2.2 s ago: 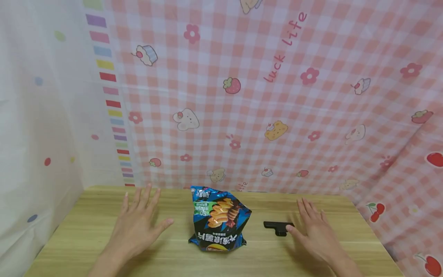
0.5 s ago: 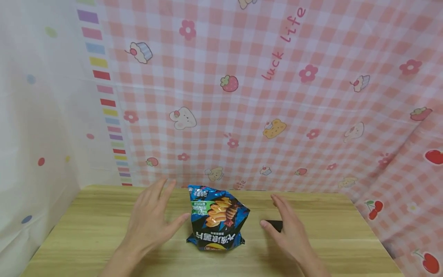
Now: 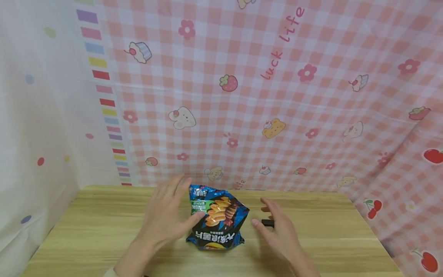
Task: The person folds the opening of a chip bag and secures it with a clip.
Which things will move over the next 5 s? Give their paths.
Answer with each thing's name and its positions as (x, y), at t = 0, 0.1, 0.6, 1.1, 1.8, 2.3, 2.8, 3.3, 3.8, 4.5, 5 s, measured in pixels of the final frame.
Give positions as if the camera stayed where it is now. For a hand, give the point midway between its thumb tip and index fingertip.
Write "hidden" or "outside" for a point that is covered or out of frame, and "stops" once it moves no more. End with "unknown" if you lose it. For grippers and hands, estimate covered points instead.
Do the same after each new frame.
left hand: (199, 192) (203, 193) (219, 193) (226, 193) (227, 191) (227, 192) (223, 194) (221, 197) (227, 199) (227, 196) (223, 197)
right hand: (253, 205) (252, 205) (245, 206) (240, 207) (242, 206) (243, 209) (243, 209) (244, 211) (243, 210) (238, 211) (239, 213)

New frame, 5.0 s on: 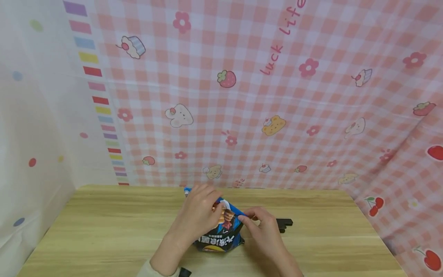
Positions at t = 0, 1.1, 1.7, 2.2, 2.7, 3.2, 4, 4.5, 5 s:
black bag clip: (279, 224) (279, 224) (279, 224) (279, 224) (276, 226) (277, 228) (277, 221) (273, 214) (267, 209)
right hand: (238, 213) (240, 209) (252, 213) (267, 222) (270, 227) (272, 230) (274, 220) (272, 213) (267, 208)

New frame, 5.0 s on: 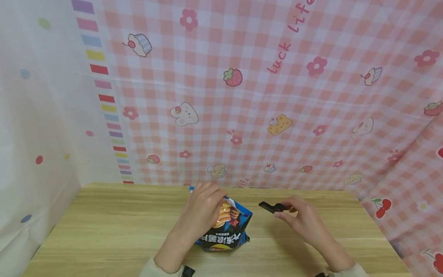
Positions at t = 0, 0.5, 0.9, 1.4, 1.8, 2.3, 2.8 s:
black bag clip: (274, 209) (265, 208) (258, 207) (252, 208) (248, 208) (243, 206) (238, 204)
right hand: (272, 208) (265, 207) (259, 207) (254, 208) (250, 207) (246, 206) (241, 204)

